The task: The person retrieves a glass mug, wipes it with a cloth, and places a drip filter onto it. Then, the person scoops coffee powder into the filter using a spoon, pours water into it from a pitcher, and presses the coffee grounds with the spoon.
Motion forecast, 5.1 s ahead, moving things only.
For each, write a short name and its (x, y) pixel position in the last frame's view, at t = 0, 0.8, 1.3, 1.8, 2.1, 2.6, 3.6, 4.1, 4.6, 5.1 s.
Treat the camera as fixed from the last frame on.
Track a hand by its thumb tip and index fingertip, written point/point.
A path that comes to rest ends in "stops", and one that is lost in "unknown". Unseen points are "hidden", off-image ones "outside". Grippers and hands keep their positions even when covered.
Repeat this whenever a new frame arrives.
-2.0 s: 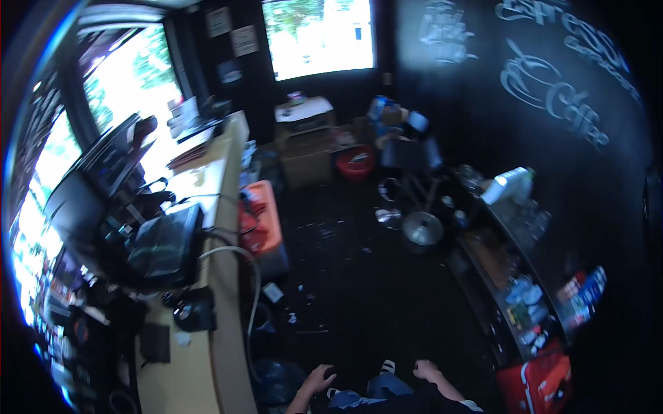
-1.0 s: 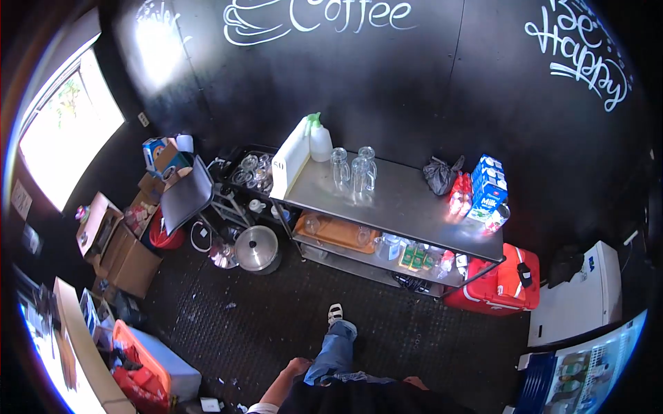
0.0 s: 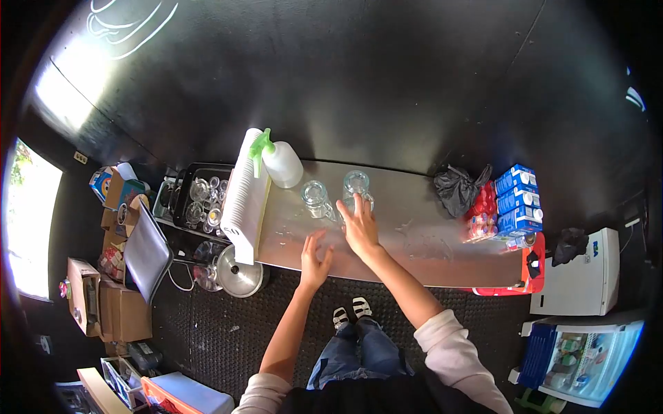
clear glass mug: (357, 208) (382, 242) (377, 264) (343, 281) (301, 330) outside hidden hidden hidden hidden
left hand: (330, 248)/(324, 231) (360, 272)/(352, 255) (357, 272)/(363, 277) (315, 293)/(322, 310) (273, 358)/(284, 372) outside unknown
right hand: (345, 223)/(340, 201) (385, 250)/(406, 238) (382, 286)/(384, 262) (345, 313)/(345, 268) (307, 358)/(300, 319) outside unknown

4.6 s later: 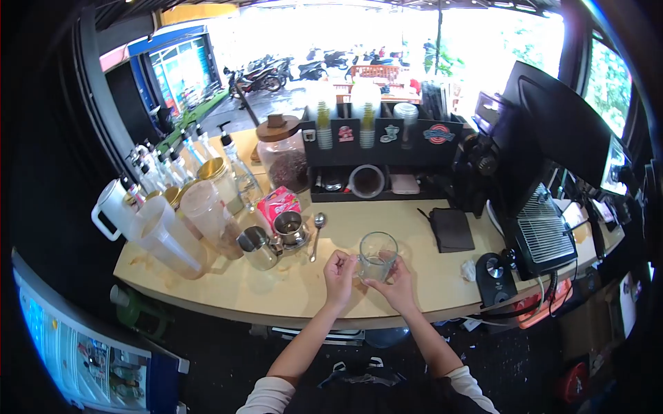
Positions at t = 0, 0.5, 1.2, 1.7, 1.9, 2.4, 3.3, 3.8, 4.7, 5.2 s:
clear glass mug: (377, 258) (392, 242) (393, 243) (391, 249) (390, 246) (390, 249) (392, 243) (395, 234) (385, 243) (384, 245)
small white wiping cloth: (468, 270) hidden hidden hidden hidden hidden (390, 221) (397, 233) (409, 254) (406, 209)
left hand: (351, 255)/(350, 263) (392, 252)/(375, 233) (397, 263)/(382, 244) (397, 267)/(386, 244) (394, 266)/(382, 241) (395, 264)/(382, 244) (399, 263)/(383, 243) (396, 258)/(382, 242) (386, 260)/(378, 238) (396, 270)/(363, 246)
right hand: (365, 282)/(382, 253) (460, 284)/(463, 268) (399, 218)/(386, 213) (404, 235)/(383, 219) (435, 241)/(408, 226) (412, 246)/(374, 222) (396, 213)/(397, 194) (370, 258)/(367, 233) (423, 267)/(409, 259) (417, 216)/(420, 192)

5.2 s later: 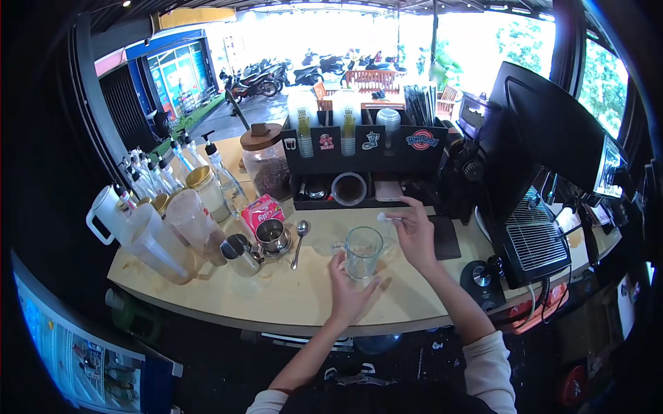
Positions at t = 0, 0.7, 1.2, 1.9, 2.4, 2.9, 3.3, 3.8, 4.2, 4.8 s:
clear glass mug: (363, 254) (375, 267) (383, 274) (372, 294) (381, 287) (371, 289) (355, 280) (382, 274) (368, 267) (368, 264)
small white wiping cloth: (384, 217) (380, 240) (402, 256) (376, 258) (394, 264) (375, 249) (384, 269) (385, 246) hidden hidden
left hand: (375, 279)/(342, 255) (386, 278)/(373, 252) (381, 301)/(376, 257) (383, 301)/(383, 266) (380, 312)/(377, 263) (369, 295)/(381, 277) (337, 281)/(371, 262) (393, 301)/(376, 262) (384, 292)/(362, 257) (382, 284)/(355, 256)
right hand: (395, 224)/(397, 201) (395, 248)/(394, 233) (416, 249)/(414, 228) (382, 284)/(366, 269) (405, 257)/(399, 237) (403, 257)/(404, 228) (403, 290)/(399, 277) (400, 260)/(405, 238) (391, 263)/(389, 245) (387, 249)/(377, 236)

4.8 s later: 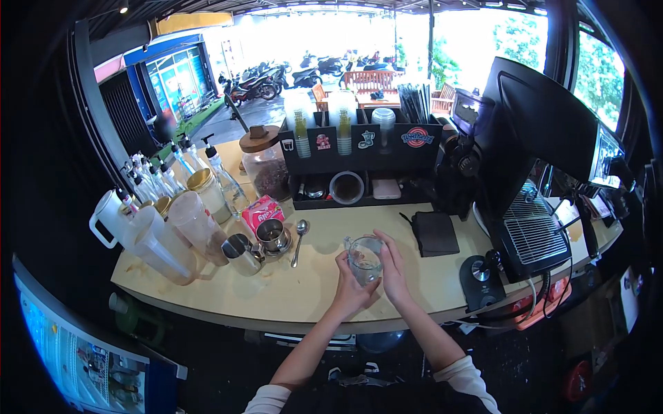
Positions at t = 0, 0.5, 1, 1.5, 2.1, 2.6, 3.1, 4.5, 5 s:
clear glass mug: (366, 261) (366, 260) (364, 259) (365, 254) (371, 247) (370, 245) (368, 240) (370, 246) (370, 246)
small white wiping cloth: hidden hidden hidden (361, 226) (378, 246) (364, 250) (357, 250) (404, 264) (435, 273)
left hand: (380, 280)/(353, 253) (382, 276)/(349, 255) (362, 273)/(328, 246) (370, 274)/(336, 226) (380, 263)/(347, 226) (372, 261)/(356, 231) (373, 261)/(353, 230) (404, 269)/(402, 265) (422, 272)/(423, 263)
right hand: (384, 244)/(373, 232) (385, 265)/(386, 252) (380, 264)/(385, 250) (370, 229)/(365, 215) (391, 258)/(396, 231) (388, 272)/(369, 257) (363, 258)/(361, 241) (421, 261)/(417, 261) (444, 278)/(444, 270)

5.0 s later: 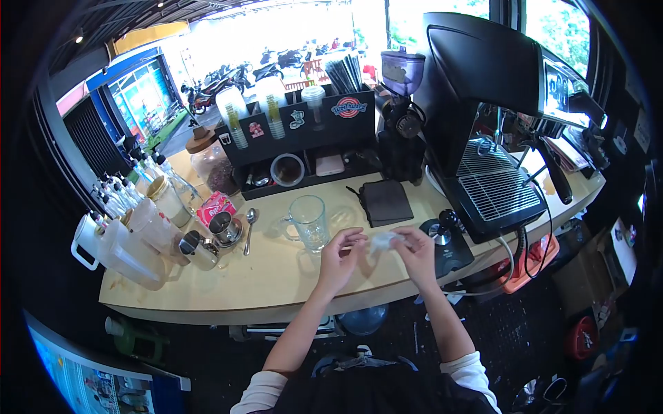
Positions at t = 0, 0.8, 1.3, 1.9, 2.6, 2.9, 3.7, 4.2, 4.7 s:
small white wiping cloth: (382, 241) (400, 234) stops
metal drip filter: (225, 229) (225, 229) (225, 229) (225, 229) (221, 229) (219, 226) (298, 197) (301, 199) (304, 200)
left hand: (363, 241)/(364, 232) (365, 252)/(359, 236) (252, 281)/(237, 271) (195, 269)/(177, 256) stops
right hand: (389, 245)/(387, 237) (381, 254)/(383, 237) (308, 251)/(309, 234) (227, 241)/(213, 208) (222, 244)/(204, 208) (220, 242)/(205, 199) (287, 211)/(305, 153) (284, 216)/(306, 161) (205, 240)/(202, 214)

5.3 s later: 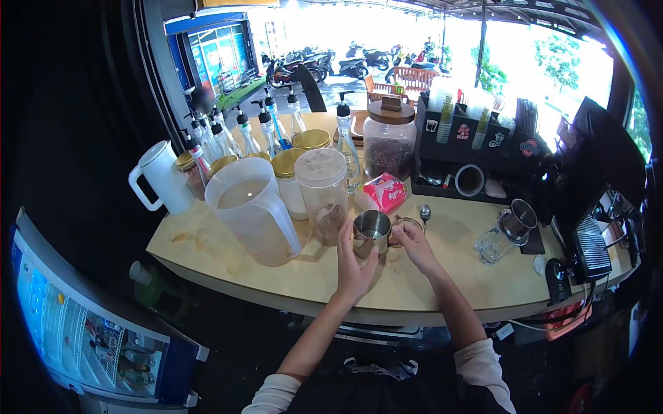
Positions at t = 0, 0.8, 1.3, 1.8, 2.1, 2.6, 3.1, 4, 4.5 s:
small steel pitcher: (371, 234) (478, 260) (560, 238) (551, 202) (552, 199) (546, 200) (545, 198) (551, 200) (555, 200)
left hand: (376, 248)/(351, 221) (442, 248)/(430, 223) (520, 240)/(505, 194) (520, 241)/(507, 207) (522, 241)/(508, 207) (520, 241)/(506, 207) (519, 241)/(507, 208) (521, 242)/(506, 208) (525, 238)/(510, 198)
right hand: (394, 227)/(393, 236) (510, 249)/(510, 256) (580, 226)/(581, 231) (564, 189)/(568, 196) (563, 186)/(568, 193) (556, 186)/(562, 192) (552, 184)/(560, 192) (558, 188)/(564, 194) (562, 187)/(569, 193)

